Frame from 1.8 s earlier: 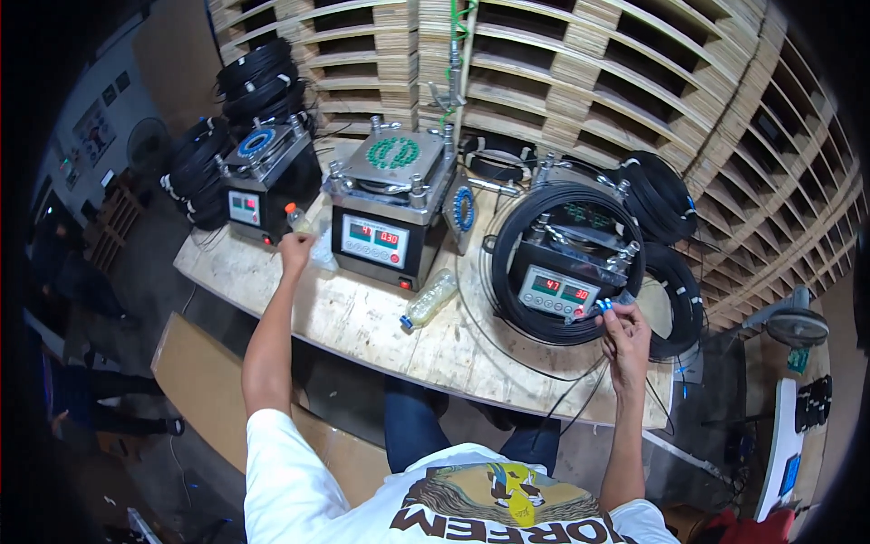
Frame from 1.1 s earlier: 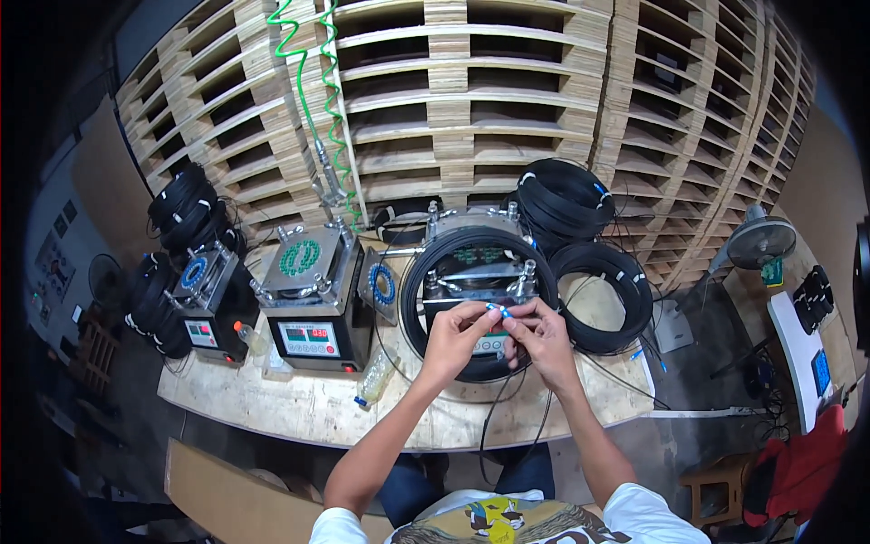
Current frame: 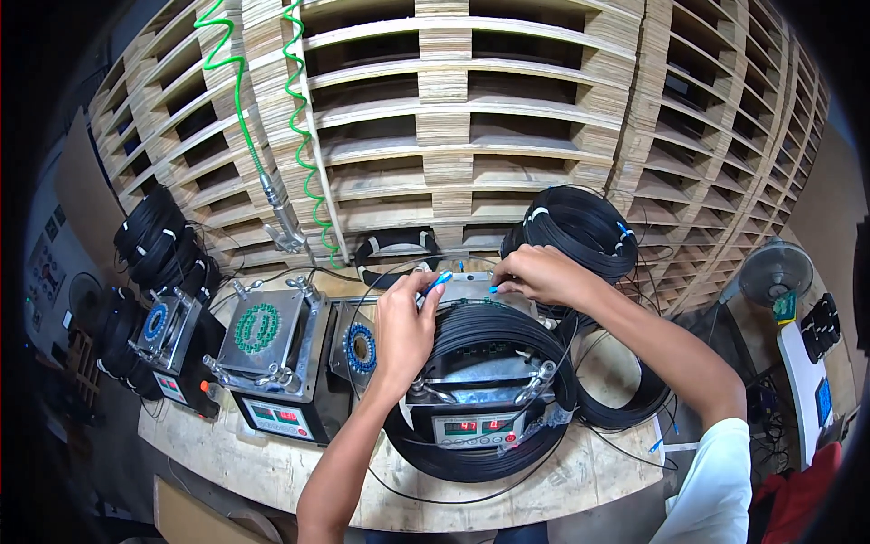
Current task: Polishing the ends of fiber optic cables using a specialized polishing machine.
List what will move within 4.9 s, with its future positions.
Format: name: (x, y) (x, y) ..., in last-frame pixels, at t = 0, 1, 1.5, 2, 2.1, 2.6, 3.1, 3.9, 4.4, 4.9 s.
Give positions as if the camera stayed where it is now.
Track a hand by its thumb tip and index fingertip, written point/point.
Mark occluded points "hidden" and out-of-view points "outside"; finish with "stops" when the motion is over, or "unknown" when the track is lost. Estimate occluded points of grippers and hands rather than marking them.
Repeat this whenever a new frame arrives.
left hand: (440, 285)/(433, 276) (437, 293)/(433, 289) (440, 289)/(442, 278) (454, 290)/(460, 287) (454, 291)/(461, 289) (462, 289)/(463, 288) (469, 294)/(463, 287) (473, 273)/(464, 276) (462, 264)/(455, 265) (461, 266)/(453, 264)
right hand: (505, 290)/(501, 282) (491, 296)/(479, 289) (494, 300)/(489, 286) (515, 305)/(500, 286) (516, 305)/(503, 284) (517, 308)/(507, 284) (515, 305)/(507, 285) (534, 243)/(513, 238) (490, 222)/(484, 265) (536, 243)/(526, 243)

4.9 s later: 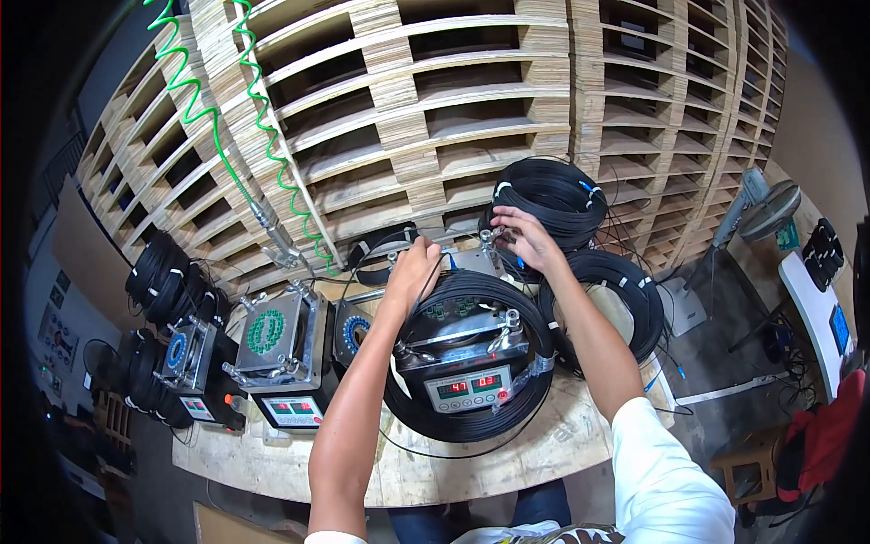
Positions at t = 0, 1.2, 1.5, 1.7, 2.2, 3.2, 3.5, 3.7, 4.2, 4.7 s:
left hand: (435, 245)/(431, 246) (384, 237)/(398, 248) (412, 216)/(442, 234) (398, 223)/(409, 225) (389, 239)/(395, 232) (452, 365)/(431, 353) (410, 369)/(403, 365) (409, 368)/(403, 360) (398, 361)/(387, 356) (396, 357)/(387, 359)
right hand: (504, 214)/(496, 216) (504, 240)/(508, 225) (522, 245)/(519, 234) (524, 246)/(521, 237) (525, 251)/(521, 240) (519, 251)/(515, 241) (521, 252)/(516, 242) (521, 253)/(515, 244) (524, 247)/(518, 243) (539, 267)/(531, 262)

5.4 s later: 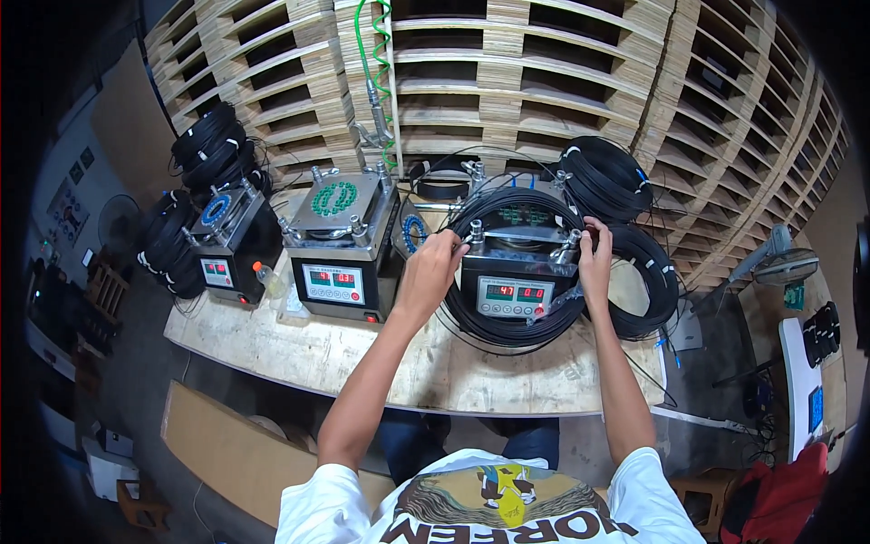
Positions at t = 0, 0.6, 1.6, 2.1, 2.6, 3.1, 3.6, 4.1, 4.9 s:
left hand: (463, 250)/(454, 248) (458, 248)/(451, 250) (456, 249)/(450, 250) (457, 247)/(451, 247) (457, 248)/(451, 247) (459, 251)/(453, 248) (454, 269)/(417, 235) (460, 267)/(429, 237) (417, 249)/(417, 240)
right hand: (586, 233)/(588, 221) (579, 260)/(581, 256) (578, 259)/(583, 258) (580, 259)/(586, 259) (528, 312)/(535, 306) (533, 310)/(537, 302) (582, 294)/(593, 288) (565, 294)/(586, 285) (561, 299)/(584, 285)

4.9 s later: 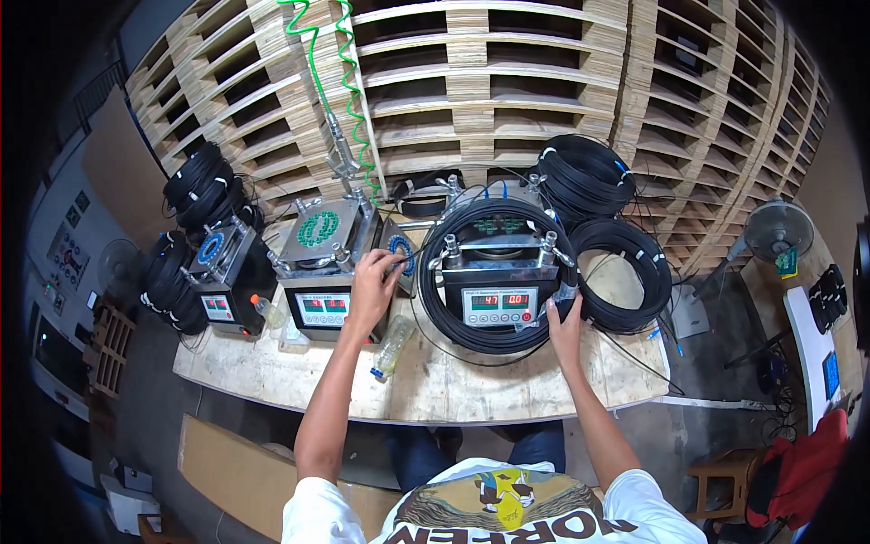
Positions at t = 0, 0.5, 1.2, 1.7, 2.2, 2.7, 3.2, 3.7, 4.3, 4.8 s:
left hand: (400, 267)/(399, 259) (427, 309)/(413, 281) (394, 257)/(391, 233) (416, 196)/(421, 191) (411, 217)/(415, 209) (414, 258)/(417, 238) (414, 241)/(418, 221) (415, 238)/(419, 216) (436, 268)/(424, 243) (432, 287)/(419, 262)
right hand: (550, 301)/(573, 284) (560, 301)/(575, 289) (503, 293)/(497, 294) (485, 299)/(479, 295) (535, 301)/(535, 288) (567, 293)/(575, 279) (562, 291)/(570, 278) (559, 290)/(567, 279) (565, 298)/(576, 284) (560, 313)/(574, 293)

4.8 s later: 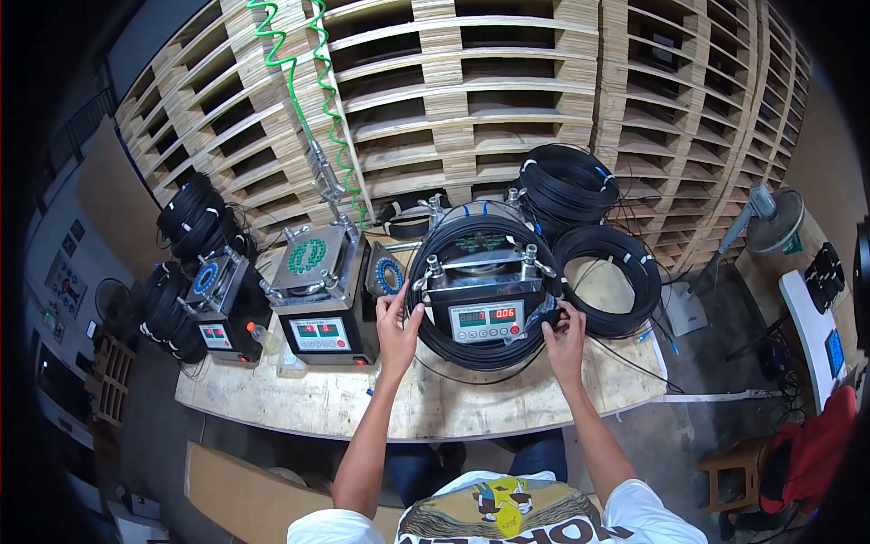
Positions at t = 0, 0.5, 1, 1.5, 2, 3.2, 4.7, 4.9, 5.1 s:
left hand: (421, 307)/(408, 283) (416, 314)/(405, 298) (398, 298)/(394, 280) (409, 291)/(410, 278) (397, 294)/(393, 275) (424, 354)/(419, 340) (452, 380)/(458, 369) (455, 374)/(458, 365) (447, 366)/(438, 355)
right hand: (550, 324)/(562, 303) (552, 322)/(563, 302) (550, 329)/(562, 302) (553, 327)/(566, 303) (537, 332)/(546, 321) (535, 331)/(559, 326) (518, 373)/(523, 353) stops

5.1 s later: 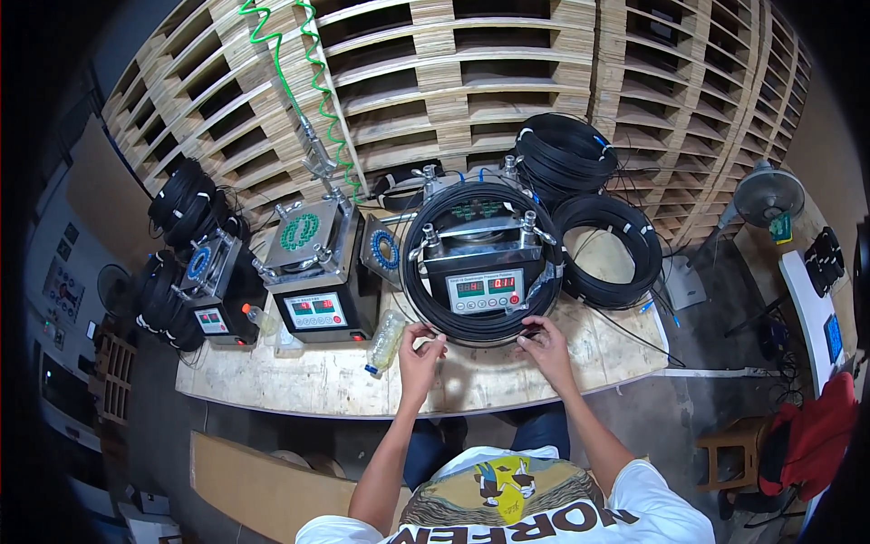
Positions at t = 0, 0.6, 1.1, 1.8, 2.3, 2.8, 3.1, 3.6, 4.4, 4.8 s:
left hand: (446, 338)/(436, 328) (438, 332)/(408, 303) (436, 303)/(387, 283) (425, 259)/(398, 232) (423, 259)/(404, 254) (374, 205)/(383, 206) (432, 154)/(432, 172) (436, 158)/(427, 176) stops
right hand: (521, 342)/(524, 323) (527, 331)/(539, 322) (544, 309)/(552, 310) (564, 226)/(552, 224) (560, 218)/(548, 224) (568, 179)/(551, 186) (533, 146)/(528, 157) (516, 151)/(517, 161) stops

